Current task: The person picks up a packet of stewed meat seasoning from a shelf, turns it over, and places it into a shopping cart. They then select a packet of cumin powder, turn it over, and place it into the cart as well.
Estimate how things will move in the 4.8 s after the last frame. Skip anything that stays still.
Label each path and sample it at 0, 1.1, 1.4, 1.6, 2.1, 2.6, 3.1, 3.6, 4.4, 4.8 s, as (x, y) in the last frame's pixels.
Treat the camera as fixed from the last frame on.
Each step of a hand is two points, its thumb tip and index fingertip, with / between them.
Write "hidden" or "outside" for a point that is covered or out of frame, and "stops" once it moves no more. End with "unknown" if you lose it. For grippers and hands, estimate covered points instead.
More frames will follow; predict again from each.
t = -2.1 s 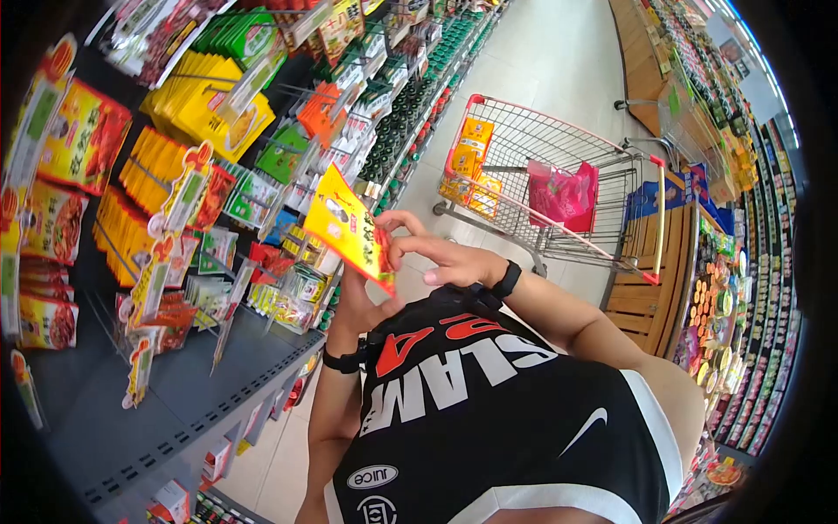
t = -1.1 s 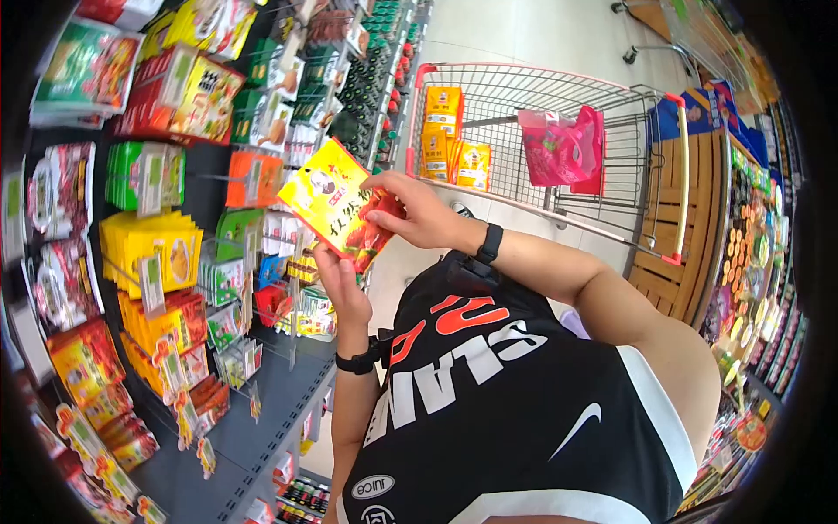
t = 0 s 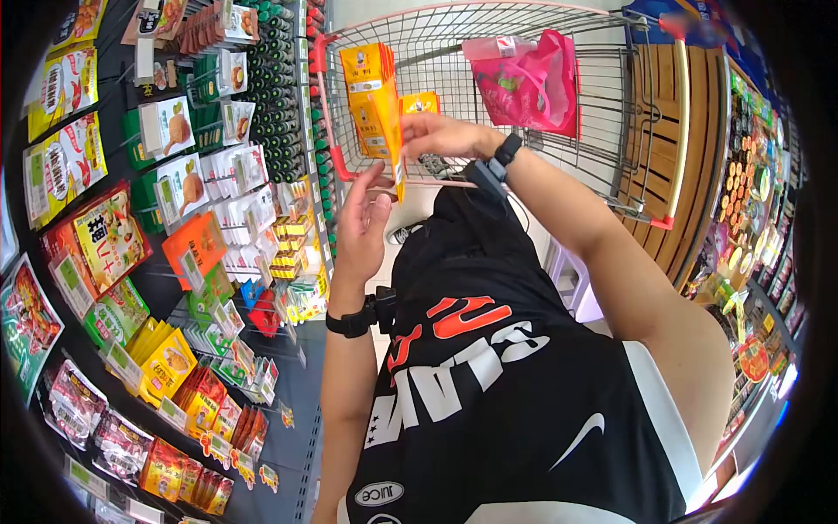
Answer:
yellow and red cumin powder packet: (394, 141) (426, 125) (427, 123) (421, 124) stops
left hand: (388, 193)/(380, 172) (387, 190)/(387, 187) (381, 197)/(381, 195) (380, 200)/(380, 198) (381, 209)/(381, 205) (379, 238)/(378, 237) (327, 341)/(328, 341) (311, 394)/(310, 391) (338, 429)/(337, 429) (324, 427)/(324, 426)
right hand: (404, 153)/(385, 144) (439, 134)/(445, 133) (437, 134)/(441, 133) (432, 134)/(434, 133) (427, 140)/(438, 136) (428, 118)/(432, 119) (251, 234)/(249, 226) (189, 496)/(183, 493) (180, 468)/(146, 463) (181, 467)/(157, 460)

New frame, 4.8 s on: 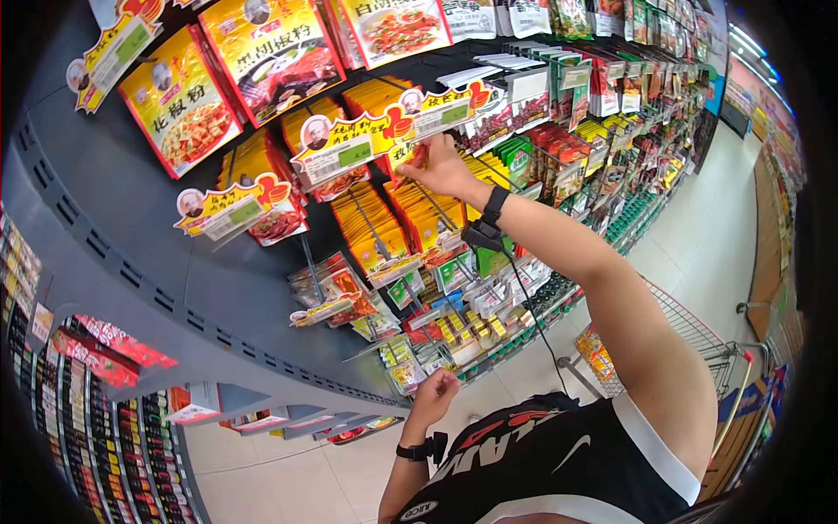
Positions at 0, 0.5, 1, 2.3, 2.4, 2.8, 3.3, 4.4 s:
yellow and red cumin powder packet: (410, 141) (408, 144) (436, 167) (537, 322) (537, 321) (531, 319) (506, 328) (538, 315)
left hand: (457, 383)/(454, 384) (463, 398)/(460, 399) (471, 405)/(468, 406) (555, 368)/(526, 325) (551, 364)/(523, 325) (534, 354)/(531, 346) (515, 360)/(511, 356) (551, 346)/(547, 343)
right hand: (403, 169)/(429, 141) (408, 162)/(439, 134) (446, 181)/(437, 168) (556, 342)/(545, 330) (557, 351)/(546, 338) (558, 337)/(550, 337) (529, 359)/(523, 359) (555, 346)/(547, 345)

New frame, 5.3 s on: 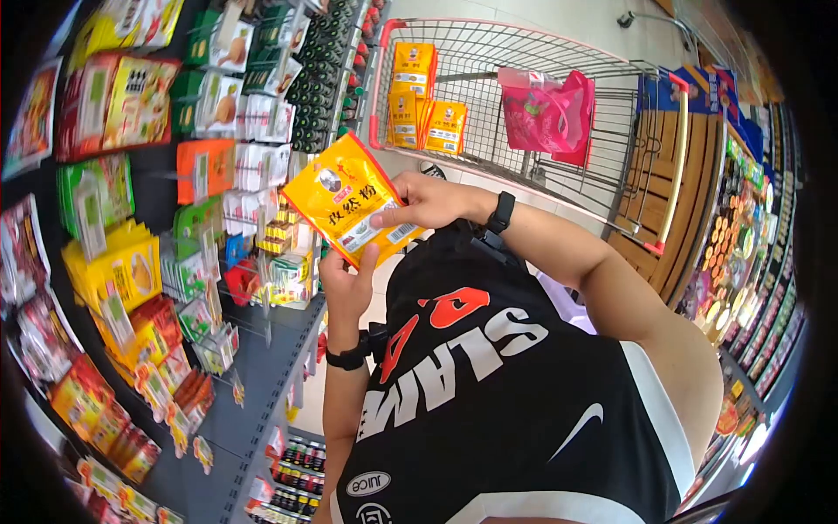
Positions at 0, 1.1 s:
yellow and red cumin powder packet: (351, 200) (481, 102)
left hand: (372, 245)/(368, 238) (452, 158)/(451, 151)
right hand: (377, 227)/(368, 226) (495, 109)/(491, 111)

